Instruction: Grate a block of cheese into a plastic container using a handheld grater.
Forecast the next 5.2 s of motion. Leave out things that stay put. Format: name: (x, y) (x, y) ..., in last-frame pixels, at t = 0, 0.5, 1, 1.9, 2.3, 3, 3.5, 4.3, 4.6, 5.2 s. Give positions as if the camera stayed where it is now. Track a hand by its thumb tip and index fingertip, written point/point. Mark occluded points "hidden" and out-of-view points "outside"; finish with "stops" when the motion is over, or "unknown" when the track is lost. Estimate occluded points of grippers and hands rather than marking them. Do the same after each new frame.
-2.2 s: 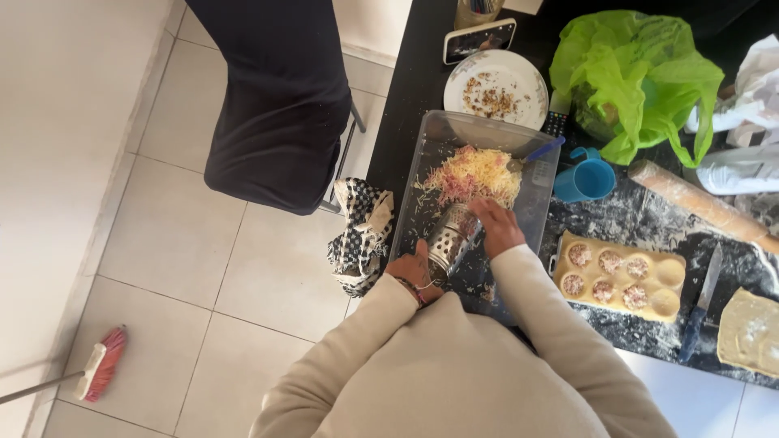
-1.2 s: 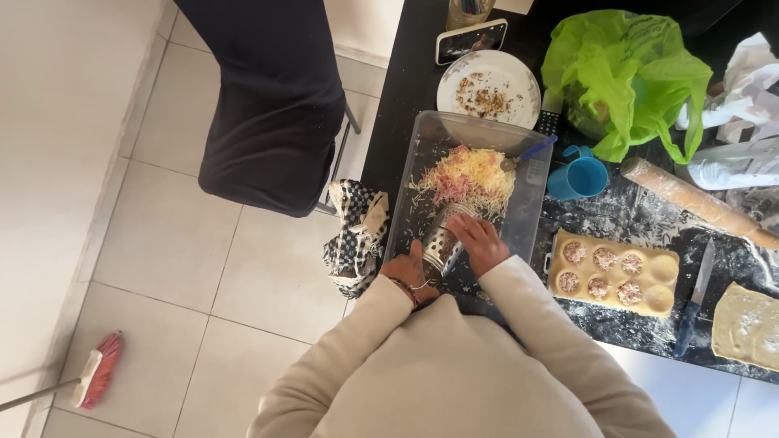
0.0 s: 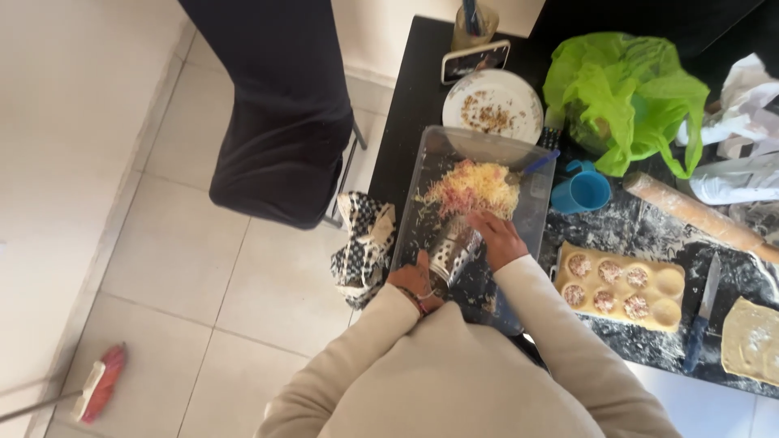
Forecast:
pink piece of ham: hidden hidden hidden (484, 237) (472, 235) (466, 229) (470, 227) (475, 224) (469, 229) (479, 222)
right hand: (498, 241)/(475, 215) (490, 242)/(463, 221) (478, 245)/(458, 224) (491, 238)/(490, 215) (471, 243)/(468, 223) (472, 231)/(464, 215) (482, 220)/(465, 213) (479, 234)/(481, 213) (474, 239)/(476, 218) (486, 229)/(491, 208)

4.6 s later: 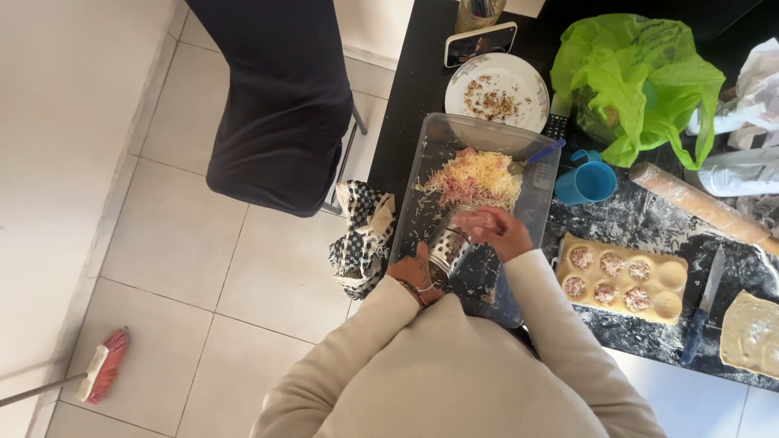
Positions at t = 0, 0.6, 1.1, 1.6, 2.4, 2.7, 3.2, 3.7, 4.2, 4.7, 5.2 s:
right hand: (477, 231)/(480, 210) (490, 221)/(495, 199) (491, 229)/(509, 206) (480, 236)/(472, 213) (470, 238)/(469, 210) (472, 242)/(455, 227) (488, 228)/(464, 209) (484, 240)/(464, 219) (481, 243)/(456, 220) (490, 233)/(467, 215) (477, 230)/(457, 211)

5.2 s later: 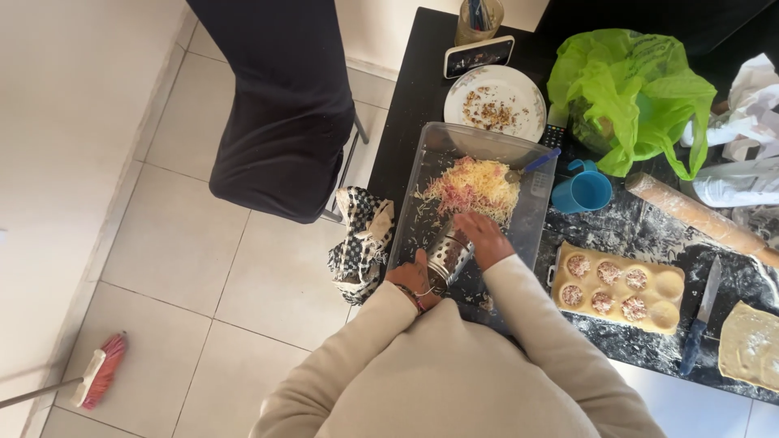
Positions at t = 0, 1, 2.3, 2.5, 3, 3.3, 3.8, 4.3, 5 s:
pink piece of ham: hidden hidden hidden hidden (465, 237) (466, 235) (466, 232) (471, 227) (478, 224)
right hand: (478, 234)/(457, 215) (496, 235)/(475, 212) (467, 246)/(460, 223) (466, 237)/(460, 224) (465, 241)/(469, 221) (463, 243)/(465, 222) (464, 237)/(465, 219) (473, 228)/(475, 214) (475, 225)/(476, 216)

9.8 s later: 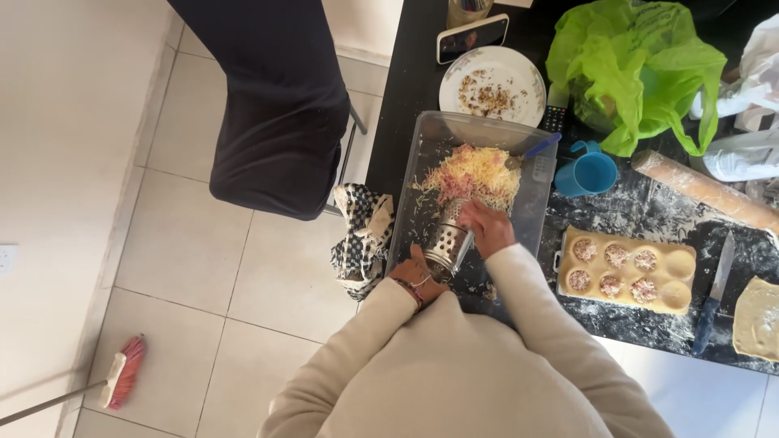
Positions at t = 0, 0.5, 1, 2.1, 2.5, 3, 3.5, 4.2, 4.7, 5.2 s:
pink piece of ham: (467, 215) (463, 226) (469, 226) (452, 249) (471, 228) (447, 255) (468, 233) (474, 224) (465, 234) (467, 233)
right hand: (468, 221)/(463, 208) (466, 229)/(462, 212) (471, 232)/(472, 212) (452, 259)/(446, 245) (472, 238)/(464, 233) (448, 267)/(444, 248) (468, 240)/(468, 220) (478, 232)/(470, 229) (472, 246)/(466, 226) (472, 250)/(452, 239)

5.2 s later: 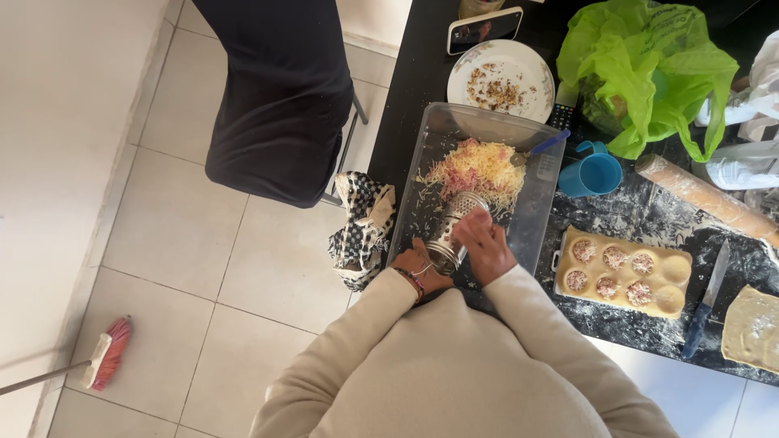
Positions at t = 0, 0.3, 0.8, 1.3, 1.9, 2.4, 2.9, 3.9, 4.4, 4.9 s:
pink piece of ham: (471, 225) (485, 217) (474, 214) (478, 225) (480, 221) (475, 227) (476, 233) (468, 220) (484, 224) hidden
right hand: (475, 242)/(456, 231) (487, 230)/(472, 218) (480, 234)/(458, 221) (481, 236)/(480, 214) (484, 230)/(483, 210) (470, 240)/(479, 231) (469, 241)/(469, 225) (468, 227)/(468, 204) (483, 227)/(485, 205) (465, 270)/(474, 267)

